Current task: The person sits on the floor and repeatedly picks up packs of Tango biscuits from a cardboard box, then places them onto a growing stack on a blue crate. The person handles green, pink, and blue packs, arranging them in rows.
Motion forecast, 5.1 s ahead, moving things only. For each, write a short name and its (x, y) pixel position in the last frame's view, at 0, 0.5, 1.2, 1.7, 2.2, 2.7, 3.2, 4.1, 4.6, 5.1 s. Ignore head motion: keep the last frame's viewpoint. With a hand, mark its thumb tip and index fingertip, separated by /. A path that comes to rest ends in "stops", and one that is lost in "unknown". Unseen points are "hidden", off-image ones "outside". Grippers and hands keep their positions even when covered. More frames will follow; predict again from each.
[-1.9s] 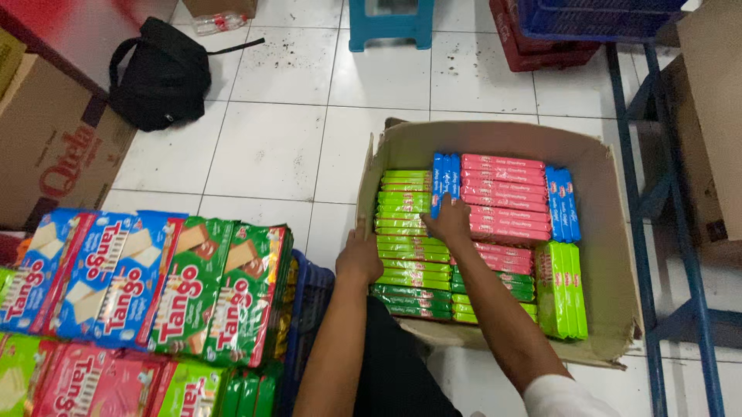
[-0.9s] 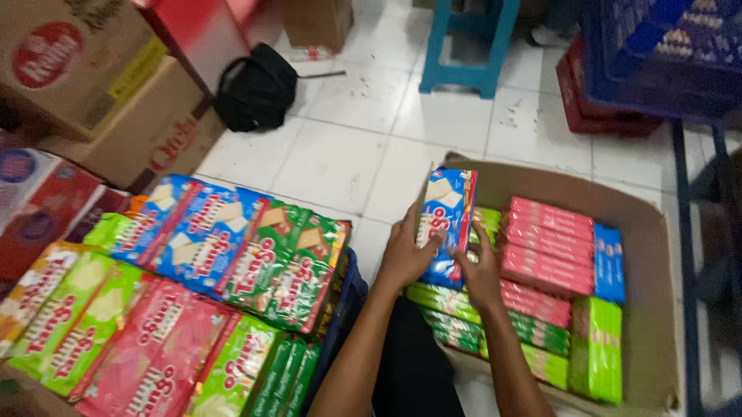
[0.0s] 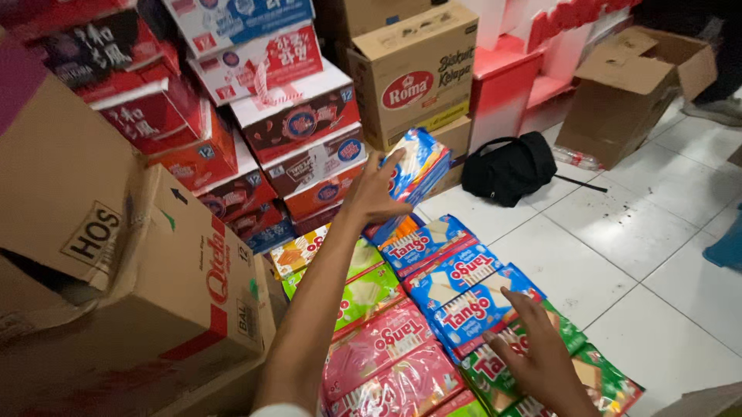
bunch of blue Tango packs: (412, 176) (404, 194) (402, 210) (391, 208) stops
bunch of pink Tango packs: outside outside outside outside outside outside outside outside outside (268, 327)
left hand: (407, 208)/(403, 151) (410, 216)/(412, 177) (416, 218)/(417, 200) (427, 244)/(410, 223) outside/(593, 386) outside outside outside outside (285, 321)/(279, 307)
right hand: (488, 334)/(501, 289) (472, 342)/(487, 312) (466, 335)/(475, 316) (467, 331)/(471, 310) (629, 407)/(640, 389) outside outside outside outside outside/(511, 388)

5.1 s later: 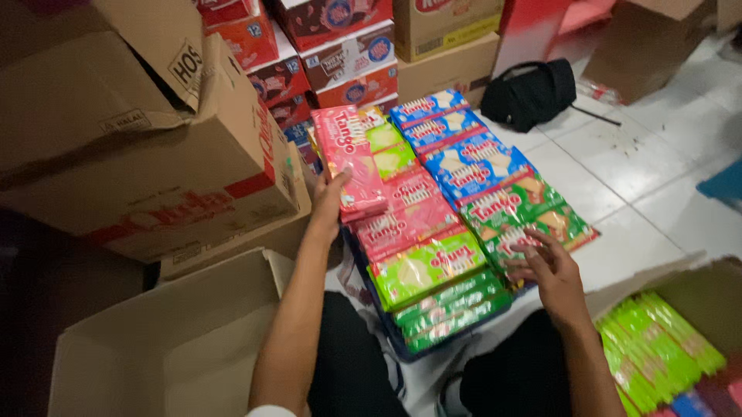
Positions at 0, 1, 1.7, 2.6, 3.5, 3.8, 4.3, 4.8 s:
bunch of pink Tango packs: (349, 161) (340, 131) (339, 122) (372, 144) (329, 114) stops
left hand: (356, 167)/(345, 165) (336, 130)/(337, 141) (373, 131)/(326, 116) (369, 140)/(354, 138) (631, 380)/(645, 347) outside outside outside
right hand: (530, 250)/(528, 230) (507, 205)/(503, 199) (512, 209)/(506, 201) (536, 251)/(536, 243) (638, 336)/(640, 327) outside outside outside

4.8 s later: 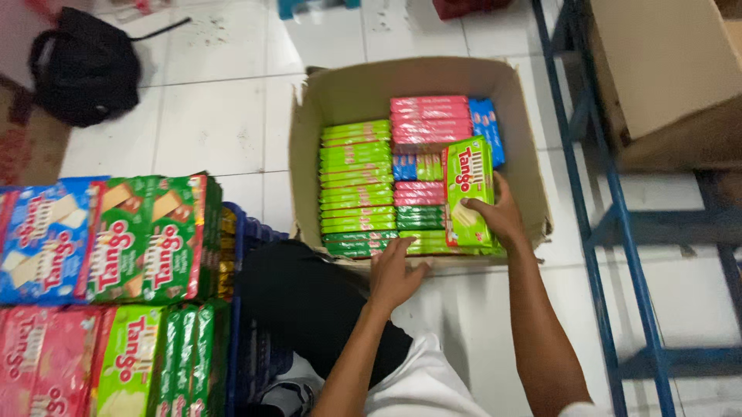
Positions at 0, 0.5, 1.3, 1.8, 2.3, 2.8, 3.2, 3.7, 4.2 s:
bunch of lime green Tango packs: (470, 193) (184, 293) outside outside outside outside outside outside outside
left hand: (425, 265)/(415, 240) (231, 263)/(157, 244) outside outside outside outside outside outside outside
right hand: (463, 201)/(492, 173) (291, 303)/(262, 206) (165, 252)/(137, 213) (120, 280)/(103, 257) (147, 270)/(121, 251) outside outside outside outside

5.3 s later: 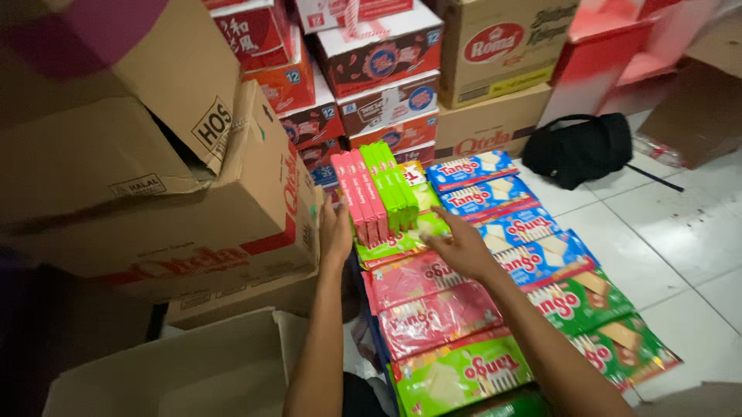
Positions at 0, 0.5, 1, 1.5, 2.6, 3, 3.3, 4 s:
bunch of pink Tango packs: hidden outside outside outside outside (625, 366) (483, 196) (418, 156)
left hand: (343, 195)/(330, 194) outside/(561, 399) outside outside outside (646, 396)/(580, 309) (505, 203)/(466, 160) (447, 158)/(414, 142)
right hand: (424, 242)/(430, 207) outside/(649, 414) outside outside outside outside/(703, 414) (653, 390)/(636, 363) (602, 303)/(590, 294)

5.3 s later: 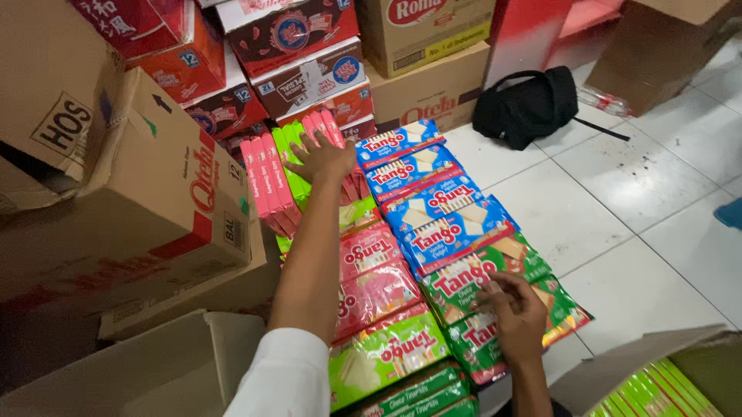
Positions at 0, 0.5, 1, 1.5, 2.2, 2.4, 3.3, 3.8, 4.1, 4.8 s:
bunch of pink Tango packs: outside outside outside outside outside outside (404, 345) (324, 214) (325, 210) (318, 218)
left hand: (352, 137)/(314, 131) (446, 239)/(422, 194) outside outside outside outside (392, 391)/(373, 296) (326, 232)/(337, 185) (323, 234)/(329, 189) (340, 241)/(332, 195)
right hand: (492, 286)/(488, 277) (532, 331)/(534, 320) outside outside outside outside outside/(529, 385) (488, 385)/(480, 356) (483, 374)/(473, 347) (517, 398)/(508, 368)

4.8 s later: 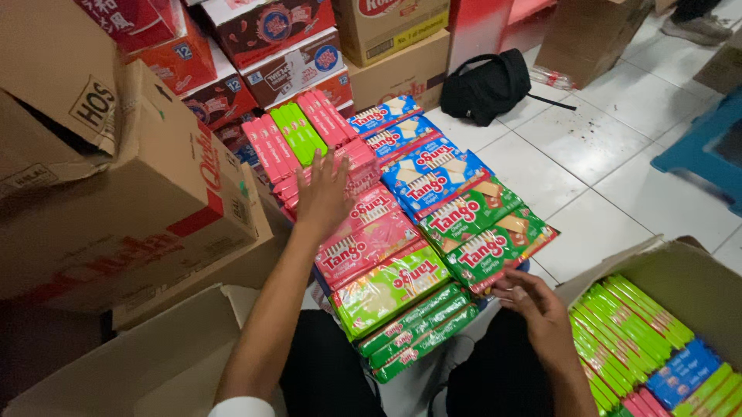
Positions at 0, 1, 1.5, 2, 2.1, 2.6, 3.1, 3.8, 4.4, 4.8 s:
bunch of blue Tango packs: outside outside outside outside outside (632, 373) (431, 245) (359, 188) (356, 184) (364, 198)
left hand: (356, 197)/(345, 157) outside outside outside outside (669, 388)/(604, 312) (426, 271)/(403, 201) (358, 210)/(352, 170) (356, 204)/(349, 163) (519, 341)/(543, 312)
right hand: (514, 291)/(505, 273) outside outside outside outside (627, 397)/(628, 369) (533, 334)/(532, 296) (499, 309)/(499, 279) (513, 317)/(513, 290) (582, 366)/(589, 349)

